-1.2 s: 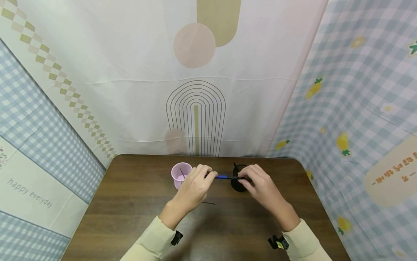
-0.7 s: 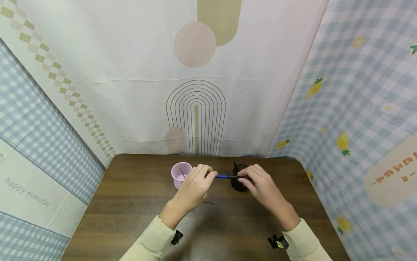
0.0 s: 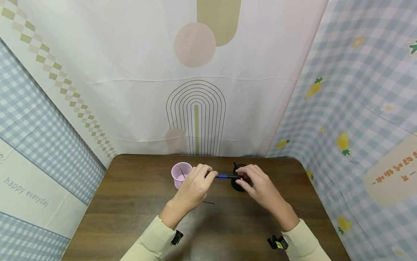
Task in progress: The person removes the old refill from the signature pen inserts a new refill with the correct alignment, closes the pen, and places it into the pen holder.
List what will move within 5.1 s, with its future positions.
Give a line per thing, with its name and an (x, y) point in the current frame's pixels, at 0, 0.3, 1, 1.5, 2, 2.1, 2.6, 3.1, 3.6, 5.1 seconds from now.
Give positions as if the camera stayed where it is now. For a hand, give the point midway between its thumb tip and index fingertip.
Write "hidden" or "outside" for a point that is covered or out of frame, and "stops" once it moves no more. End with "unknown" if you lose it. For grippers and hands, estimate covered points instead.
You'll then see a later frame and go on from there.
blue and black pen: (226, 177) (227, 177) (227, 177) (227, 177) (227, 179) (227, 178) (227, 177) (227, 177) (227, 178) (246, 172)
left hand: (214, 174) (214, 175) (214, 176) (214, 175) (215, 176) (214, 176) (214, 175) (215, 175) (218, 178) (222, 188)
right hand: (239, 177) (239, 178) (240, 179) (239, 178) (237, 180) (236, 181) (234, 180) (232, 178) (233, 179) (258, 171)

